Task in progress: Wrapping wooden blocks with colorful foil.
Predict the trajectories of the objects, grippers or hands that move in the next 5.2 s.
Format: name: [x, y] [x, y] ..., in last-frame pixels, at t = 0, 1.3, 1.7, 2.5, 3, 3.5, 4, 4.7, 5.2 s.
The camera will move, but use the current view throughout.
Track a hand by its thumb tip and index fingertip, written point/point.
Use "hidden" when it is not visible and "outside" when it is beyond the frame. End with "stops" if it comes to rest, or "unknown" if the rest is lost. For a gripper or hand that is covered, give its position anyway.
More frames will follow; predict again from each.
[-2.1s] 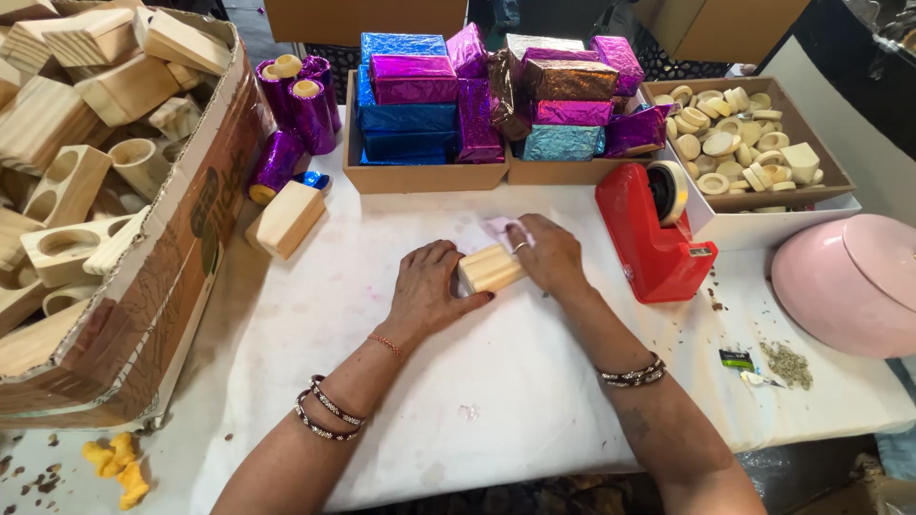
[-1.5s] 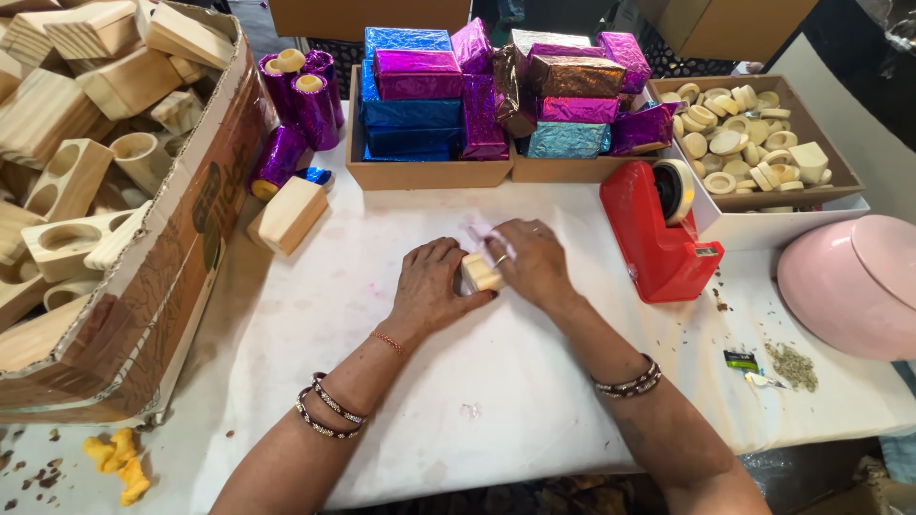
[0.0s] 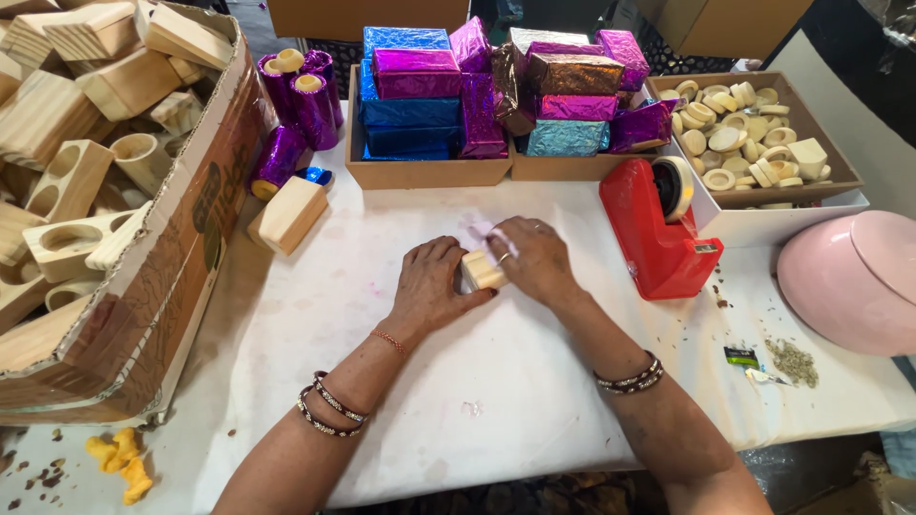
light pink cloth: [487, 235] [475, 251] [530, 218] [518, 215] [509, 227] [473, 243] [519, 214] [521, 214] [510, 224]
right hand: [495, 241]/[498, 236] [469, 265]/[465, 245] [532, 218]/[532, 208] [521, 222]/[521, 212] [515, 230]/[515, 225] [473, 260]/[472, 245] [521, 220]/[522, 213] [522, 218]/[525, 211] [518, 226]/[520, 222]

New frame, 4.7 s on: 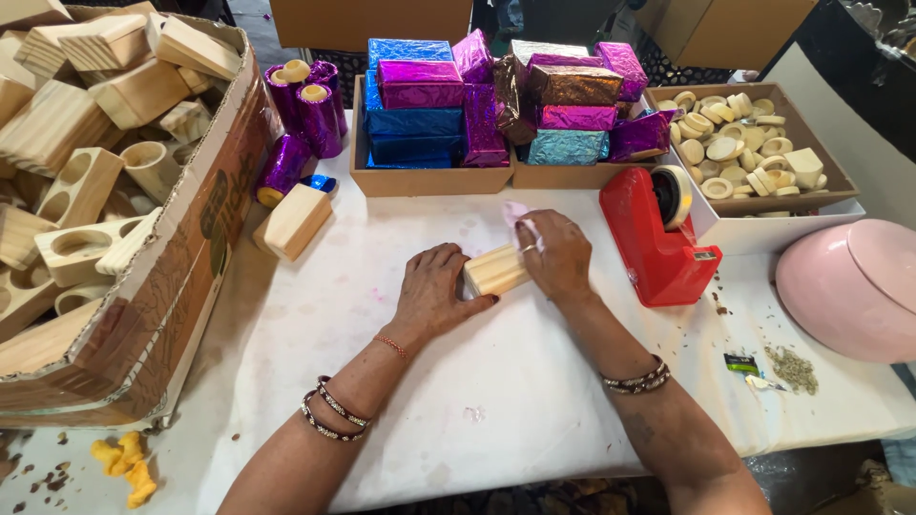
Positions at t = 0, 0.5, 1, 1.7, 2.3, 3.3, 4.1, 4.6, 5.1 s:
light pink cloth: [521, 223] [510, 232] [479, 244] [476, 250] [488, 236] [485, 246] [506, 234] [474, 250] [522, 222]
right hand: [522, 227]/[525, 220] [518, 234]/[520, 231] [486, 257]/[488, 247] [472, 270]/[474, 254] [494, 247]/[493, 238] [491, 252]/[492, 245] [511, 237]/[514, 235] [469, 271]/[469, 250] [523, 227]/[524, 220]

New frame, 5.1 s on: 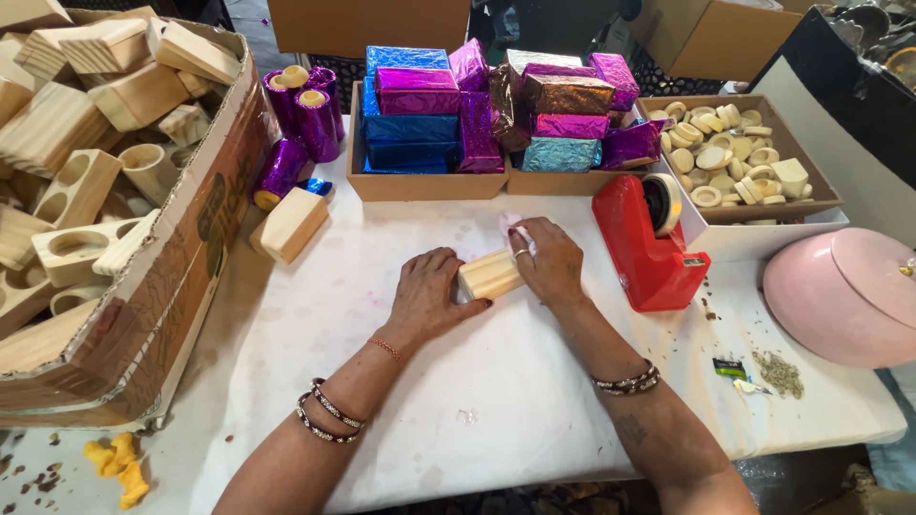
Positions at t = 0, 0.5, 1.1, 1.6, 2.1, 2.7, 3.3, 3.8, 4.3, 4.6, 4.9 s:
pale wooden block with swivel lid: [492, 275] [494, 277] [491, 274] [485, 267] [488, 271] [484, 274] [472, 277] [477, 276] [491, 270] [470, 281] [491, 268]
light pink cloth: [515, 230] [503, 242] [496, 241] [502, 231] [502, 239] [489, 250] [478, 257] [484, 241] [511, 230] [482, 265] [519, 237]
left hand: [485, 308]/[460, 268] [486, 309]/[461, 269] [483, 306]/[460, 269] [481, 296]/[465, 226] stops
right hand: [516, 235]/[517, 228] [511, 244]/[513, 239] [503, 244]/[506, 237] [505, 238]/[507, 228] [510, 238]/[508, 234] [491, 249]/[498, 242] [474, 261]/[475, 251] [479, 257]/[477, 246] [517, 230]/[518, 224] [477, 262]/[478, 251] [522, 229]/[524, 228]

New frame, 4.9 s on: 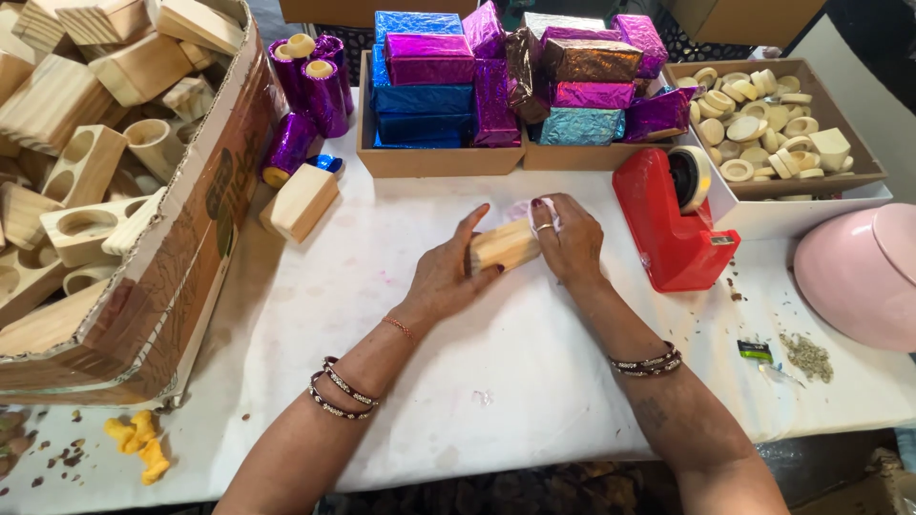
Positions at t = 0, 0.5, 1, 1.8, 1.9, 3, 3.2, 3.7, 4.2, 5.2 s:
pale wooden block with swivel lid: [505, 246] [494, 238] [488, 249] [480, 241] [482, 239] [502, 244] [487, 242] [483, 247] stops
light pink cloth: [535, 213] [524, 215] [492, 230] [579, 222] stops
left hand: [499, 272]/[484, 204] [491, 247]/[479, 217] [502, 277]/[486, 228] [471, 243]/[464, 210] [471, 247]/[467, 208] [486, 271]/[484, 211] [483, 265]/[461, 194] [473, 259]/[469, 201] [475, 260]/[462, 221] [434, 217]/[422, 202]
right hand: [537, 205]/[539, 204] [524, 213]/[525, 209] [490, 237]/[491, 217] [483, 256]/[488, 212] [481, 253]/[489, 211] [524, 202]/[534, 179] [506, 233]/[495, 216] [496, 251]/[493, 219] [484, 250]/[484, 216] [557, 182]/[529, 200]

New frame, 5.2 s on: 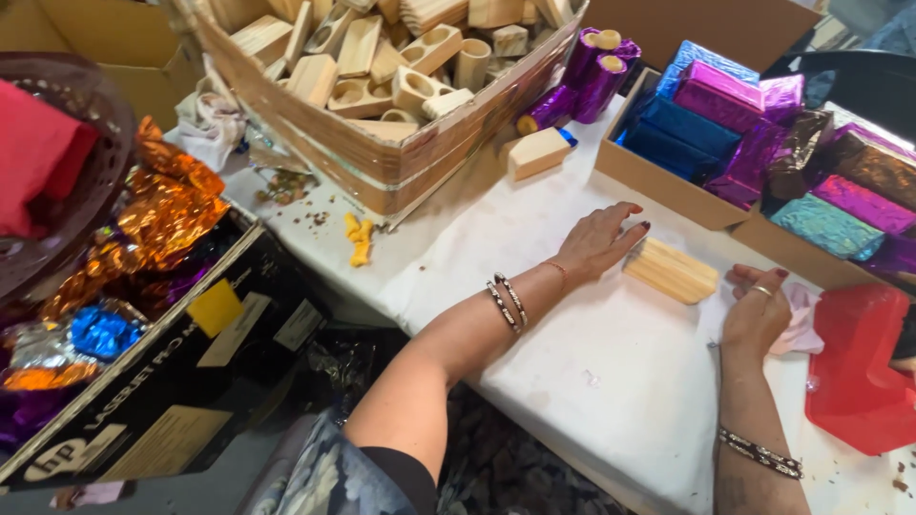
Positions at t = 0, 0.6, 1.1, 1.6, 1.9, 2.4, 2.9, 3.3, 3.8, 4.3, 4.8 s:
orange and silver foil sheet: [169, 200] [169, 200] [169, 200] [169, 200] [169, 200] [203, 205] [211, 147] [238, 160] [237, 195] [227, 206] [260, 257]
left hand: [643, 231]/[636, 215] [568, 308]/[572, 289] unknown
right hand: [784, 271]/[734, 272] [792, 272]/[738, 276] [798, 276]/[744, 281] [796, 273]/[744, 281] [793, 273]/[742, 282] [777, 267]/[736, 281] [777, 268]/[738, 280] [770, 271]/[763, 273] [480, 266]/[472, 257] [289, 269]/[287, 269] [310, 292]/[311, 295]

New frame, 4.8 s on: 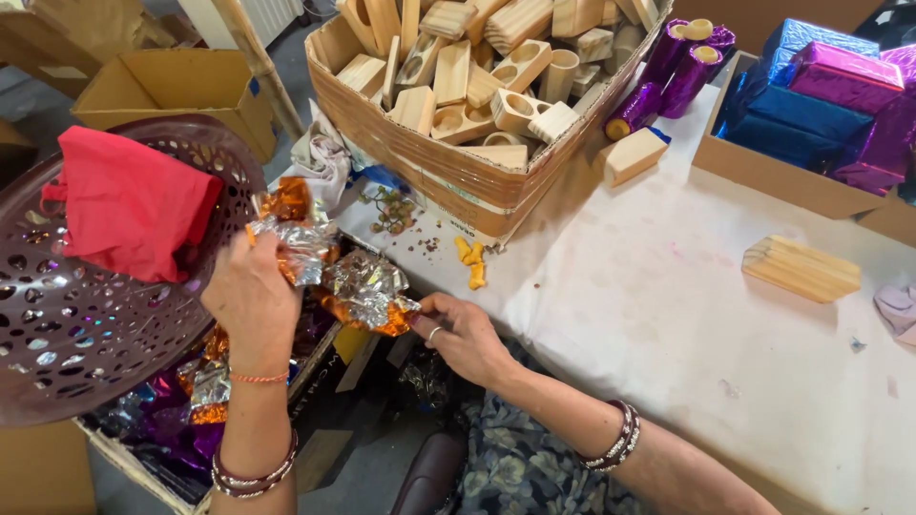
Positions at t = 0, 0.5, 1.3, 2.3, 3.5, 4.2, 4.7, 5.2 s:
pale wooden block with swivel lid: [800, 269] [800, 269] [800, 269] [800, 269] [800, 269] [830, 289] [839, 292] [822, 287]
orange and silver foil sheet: [365, 292] [381, 308] [470, 280] [458, 321] [784, 243] [735, 242] [741, 251] [743, 228]
crumpled orange and silver foil piece: [296, 233] [314, 228] [285, 206] hidden hidden hidden hidden hidden
left hand: [286, 254]/[278, 253] [308, 262]/[307, 252] [297, 274]/[290, 258] [293, 263]/[281, 257] [742, 229]/[734, 210] [712, 230]/[702, 225] [717, 230]/[708, 226] [716, 212]/[707, 209]
right hand: [414, 322]/[414, 324] [433, 350]/[435, 344] [561, 303]/[547, 305] [557, 351]/[550, 350] [835, 277]/[841, 271] [799, 310]/[829, 273] [788, 293]/[809, 271] [789, 304]/[823, 263]

